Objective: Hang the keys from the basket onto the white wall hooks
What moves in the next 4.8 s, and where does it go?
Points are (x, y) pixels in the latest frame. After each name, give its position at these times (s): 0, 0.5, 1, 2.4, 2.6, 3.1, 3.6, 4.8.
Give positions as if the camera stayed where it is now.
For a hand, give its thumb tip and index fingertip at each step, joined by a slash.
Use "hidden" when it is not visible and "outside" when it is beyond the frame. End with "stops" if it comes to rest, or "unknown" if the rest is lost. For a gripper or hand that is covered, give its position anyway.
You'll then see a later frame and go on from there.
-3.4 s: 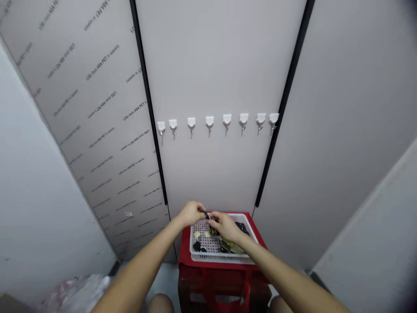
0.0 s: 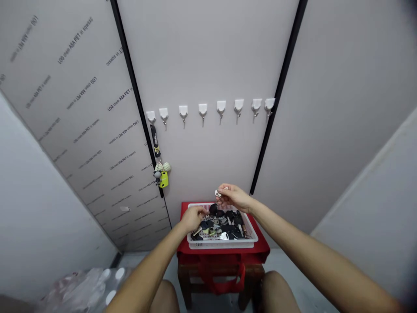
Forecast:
black keys with silver tag: hidden (211, 217) (191, 189) (168, 144) stops
bunch of round black-headed keys: hidden hidden hidden (213, 216) (208, 218) (195, 182) (182, 127) (185, 134)
left hand: (204, 216)/(210, 216) (202, 215)/(206, 217) (187, 186)/(186, 185) (208, 222)/(211, 216) (206, 223)/(208, 214) (200, 185)/(199, 179) (184, 128)/(184, 128) (216, 216)/(216, 222)
right hand: (217, 191)/(220, 194) (217, 208)/(221, 217) (189, 178)/(190, 181) (218, 214)/(218, 213) (212, 215)/(211, 216) (198, 175)/(198, 177) (185, 120)/(183, 122) (219, 214)/(218, 217)

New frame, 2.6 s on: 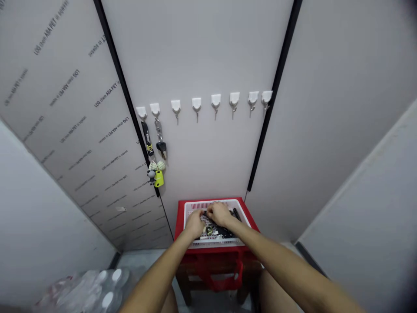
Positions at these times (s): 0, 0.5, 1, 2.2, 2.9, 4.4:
bunch of round black-headed keys: (205, 217) (190, 181) (174, 123) (178, 131) stops
black keys with metal clasp: hidden hidden hidden (216, 216) (200, 196) (196, 133)
left hand: (203, 222)/(205, 212) (194, 183)/(194, 177) (177, 124)/(177, 124) (213, 215)/(213, 221) (200, 178)/(197, 184) (203, 181)/(205, 176)
right hand: (208, 213)/(208, 214) (192, 173)/(193, 176) (178, 115)/(176, 117) (216, 213)/(215, 215) (201, 191)/(198, 192) (211, 149)/(207, 147)

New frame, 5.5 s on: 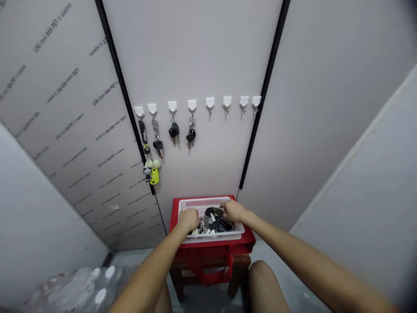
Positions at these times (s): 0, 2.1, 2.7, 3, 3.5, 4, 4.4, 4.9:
key ring with brass and black keys: (203, 227) (208, 133) stops
bunch of small black keys: hidden hidden hidden (215, 225) (211, 195) (216, 180) (229, 128) (227, 126)
left hand: (198, 220)/(199, 221) (206, 152)/(206, 143) (207, 227)/(210, 221) (213, 231)/(211, 226) (209, 191)/(206, 189) (209, 175)/(209, 173) (222, 143)/(225, 129) (209, 165)/(209, 152)

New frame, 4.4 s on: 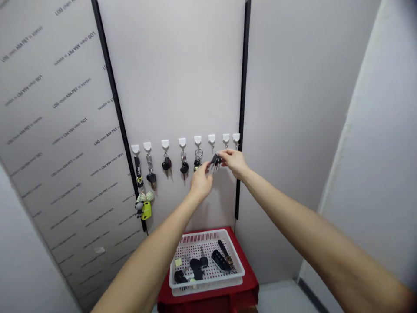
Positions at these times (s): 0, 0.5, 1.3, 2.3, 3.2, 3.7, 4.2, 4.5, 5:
bunch of black-headed keys: (198, 265) (198, 265) (198, 265) (227, 152) (227, 156) stops
black car key fob with strap: (222, 258) (222, 258) (222, 258) (222, 258) (222, 258) (217, 262) (231, 230) (247, 188) (246, 171)
left hand: (209, 177)/(211, 164) (199, 197)/(199, 184) (192, 264)/(196, 259) (228, 166)/(225, 153) (215, 270)/(220, 255) unknown

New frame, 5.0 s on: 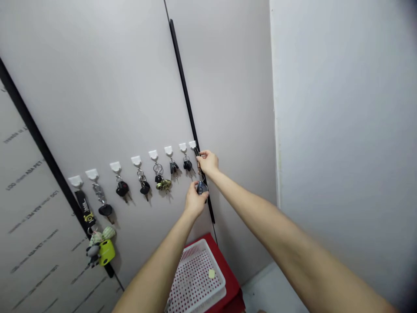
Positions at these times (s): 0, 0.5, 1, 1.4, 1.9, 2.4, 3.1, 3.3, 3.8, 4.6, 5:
black strap keychain with neon green tag and charms: (98, 239) (98, 239) (98, 239) (98, 239) (93, 229) (72, 220) (181, 279) stops
black keys with silver tag: (104, 206) (104, 206) (104, 206) (101, 207) (97, 208) (55, 183) (141, 248) (169, 270) (169, 270) hidden hidden
bunch of round black-headed keys: (123, 189) (123, 189) (123, 189) (123, 189) (124, 190) (107, 173) hidden hidden hidden hidden hidden
black keys with metal clasp: (144, 186) (144, 186) (144, 186) (144, 186) (144, 186) (144, 186) (144, 186) (145, 185) (137, 173) (129, 156) (160, 245)
key ring with brass and black keys: (162, 181) (162, 181) (162, 181) (162, 181) (162, 181) (162, 181) (162, 181) (162, 178) (155, 167) (199, 260) (199, 260)
black car key fob with strap: (201, 178) (198, 182) (187, 183) stops
left hand: (207, 193)/(201, 183) (201, 206)/(195, 193) (146, 230)/(141, 217) (96, 215)/(67, 196) (103, 209)/(72, 208) (62, 178)/(63, 175) (163, 239)/(161, 232) (147, 191)/(143, 188) (129, 169)/(130, 171) (117, 149)/(122, 149) (157, 233)/(161, 235)
right hand: (198, 157)/(198, 154) (197, 167)/(198, 165) (156, 241)/(152, 231) (115, 213)/(132, 170) (114, 197)/(124, 184) (98, 170)/(99, 171) (171, 226)/(167, 223) (154, 186)/(158, 180) (141, 156)/(142, 162) (172, 177)/(175, 172) (171, 166)/(172, 165)

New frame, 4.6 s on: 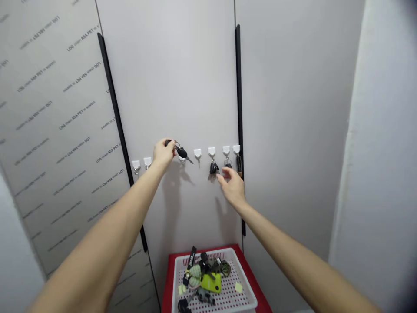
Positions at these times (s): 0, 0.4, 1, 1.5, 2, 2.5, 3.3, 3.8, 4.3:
black strap keychain with neon green tag and charms: (202, 278) (202, 278) (202, 278) (202, 278) (202, 278) (202, 278) (202, 278) (202, 278) (195, 273)
black keys with metal clasp: (180, 151) (198, 239) hidden hidden hidden hidden hidden hidden hidden
bunch of small black keys: (214, 170) (209, 166) (209, 257) hidden hidden hidden hidden hidden hidden
bunch of black-headed keys: (227, 166) (227, 166) (227, 166) (232, 166) (221, 192) hidden hidden hidden hidden
black car key fob with strap: (239, 165) (239, 165) (239, 165) (246, 174) (234, 197) (222, 294) stops
left hand: (176, 144)/(178, 144) (197, 227)/(200, 230) (198, 244)/(201, 241) (230, 165)/(228, 167) (224, 195)/(226, 196) (198, 247)/(199, 254) (177, 211)/(185, 234) (187, 261)/(185, 254) (186, 253)/(188, 257)
right hand: (216, 178)/(218, 173) (215, 167)/(215, 166) (223, 197)/(222, 192) (240, 159)/(239, 162) (229, 189)/(228, 191) (211, 243)/(216, 258) (199, 208)/(200, 233) (197, 264)/(197, 273) (194, 256)/(191, 262)

